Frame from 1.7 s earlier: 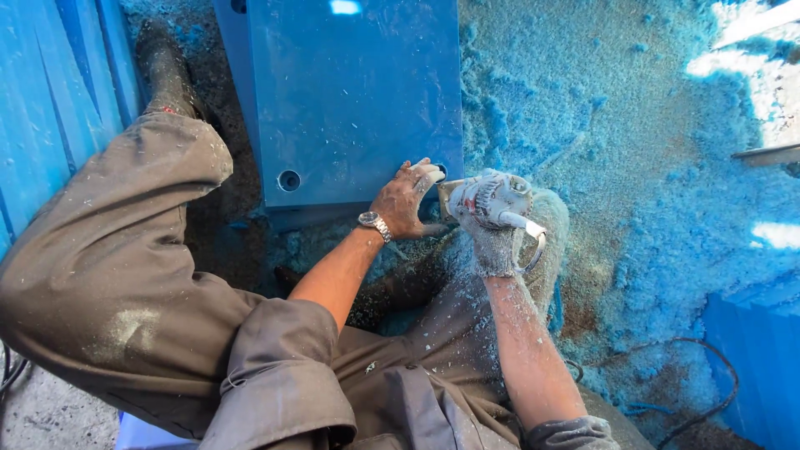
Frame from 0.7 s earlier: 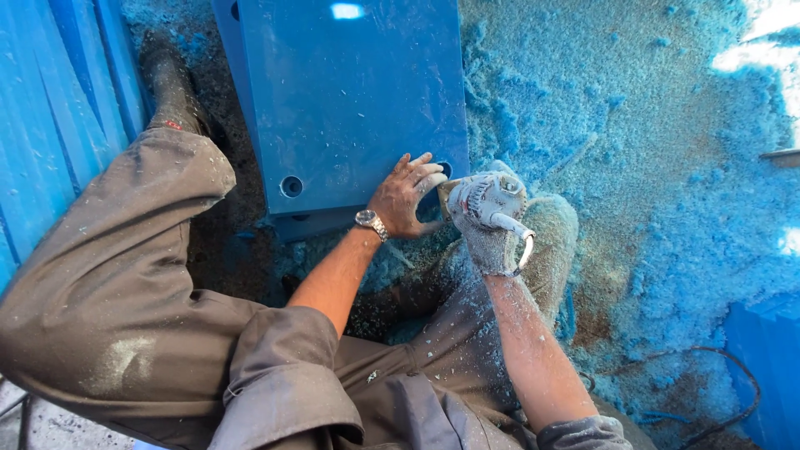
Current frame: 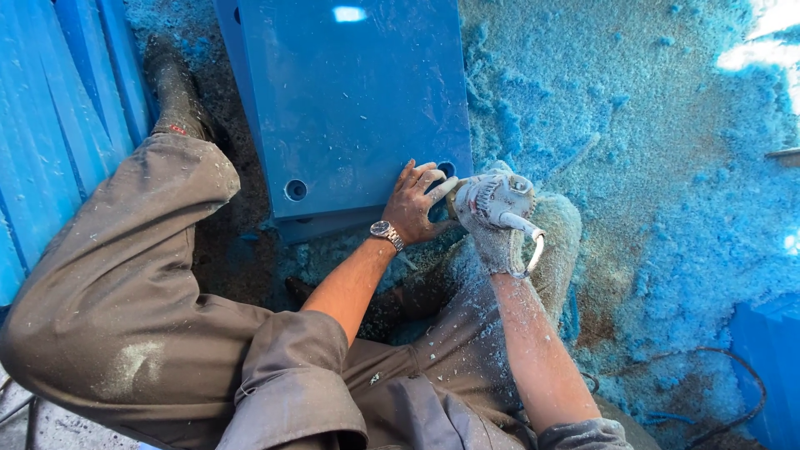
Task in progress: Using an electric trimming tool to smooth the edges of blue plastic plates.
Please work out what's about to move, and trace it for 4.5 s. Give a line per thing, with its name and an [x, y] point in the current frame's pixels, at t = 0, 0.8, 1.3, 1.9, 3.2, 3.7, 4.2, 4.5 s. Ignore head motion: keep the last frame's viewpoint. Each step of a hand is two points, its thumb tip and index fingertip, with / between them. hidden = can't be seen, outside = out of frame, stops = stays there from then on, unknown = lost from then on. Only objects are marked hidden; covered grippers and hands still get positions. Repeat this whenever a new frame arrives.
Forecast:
grey electric trimming tool: [494, 200] [502, 199] [505, 197] [509, 201] [507, 189] [506, 184] [505, 176] [505, 170]
left hand: [459, 225]/[455, 180] [462, 227]/[461, 179] [465, 222]/[441, 172] [471, 225]/[445, 186] stops
right hand: [478, 192]/[480, 179] [471, 210]/[491, 186] [499, 262]/[518, 240] [509, 270]/[528, 249] [468, 199]/[491, 180] [468, 195]/[487, 176] [467, 187]/[495, 165] [466, 181]/[489, 162]

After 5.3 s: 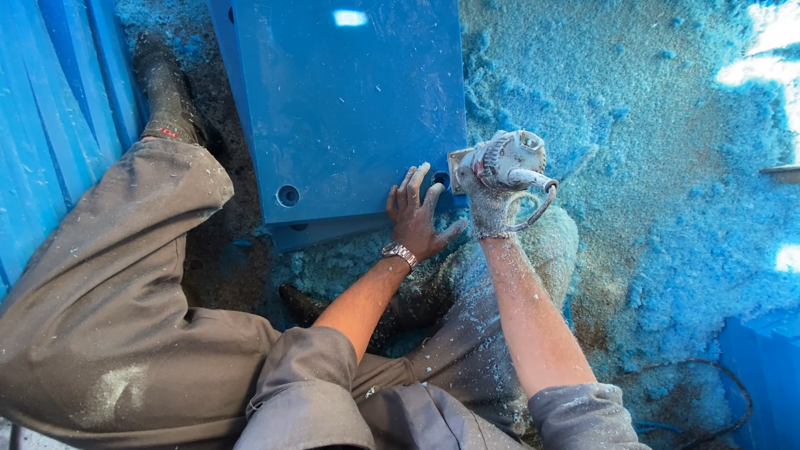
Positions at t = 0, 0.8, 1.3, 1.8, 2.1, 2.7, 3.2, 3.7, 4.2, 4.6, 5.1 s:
grey electric trimming tool: [501, 162] [500, 150] [501, 142] [501, 133] [500, 128] [500, 119] [500, 111] [500, 100] [500, 89] [500, 82] [499, 73]
right hand: [461, 172]/[481, 149] [460, 163]/[482, 143] [461, 158]/[478, 140] [461, 150]/[477, 134] [461, 148]/[478, 132] [460, 135]/[482, 119] [460, 128]/[483, 115] [460, 116]/[488, 102] [459, 106]/[487, 88] [459, 101]/[488, 84] [457, 91]/[488, 74]

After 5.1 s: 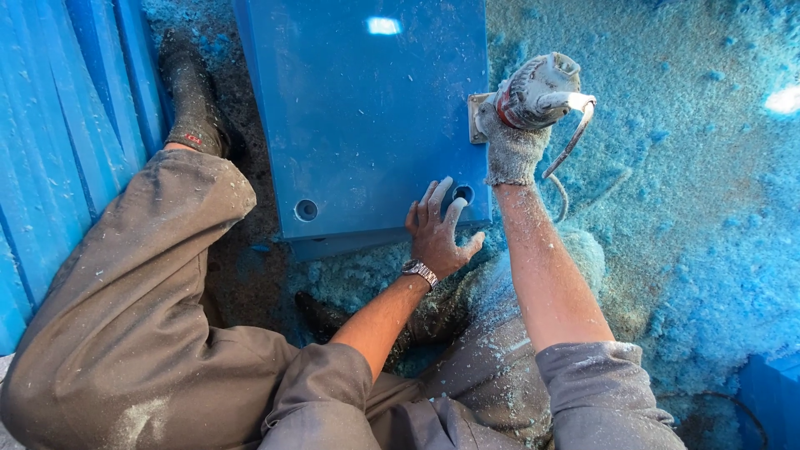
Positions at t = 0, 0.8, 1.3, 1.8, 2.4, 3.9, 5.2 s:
grey electric trimming tool: [530, 95] [531, 79] [531, 68] [532, 58] [528, 46] [532, 18] [508, 146]
blue plastic plate with corner holes: [375, 93] [375, 93] [375, 93] [375, 93] [375, 93] [375, 93] [359, 172]
left hand: [481, 238]/[463, 203] [481, 236]/[464, 200] [479, 233]/[464, 198] [478, 231]/[464, 197] [477, 231]/[463, 196] [479, 232]/[462, 197] [427, 143]/[438, 59]
right hand: [484, 112]/[517, 94] [484, 94]/[519, 76] [486, 85]/[524, 68] [486, 75]/[519, 59] [482, 62]/[519, 48] [483, 39]/[519, 19] [468, 153]/[493, 133]

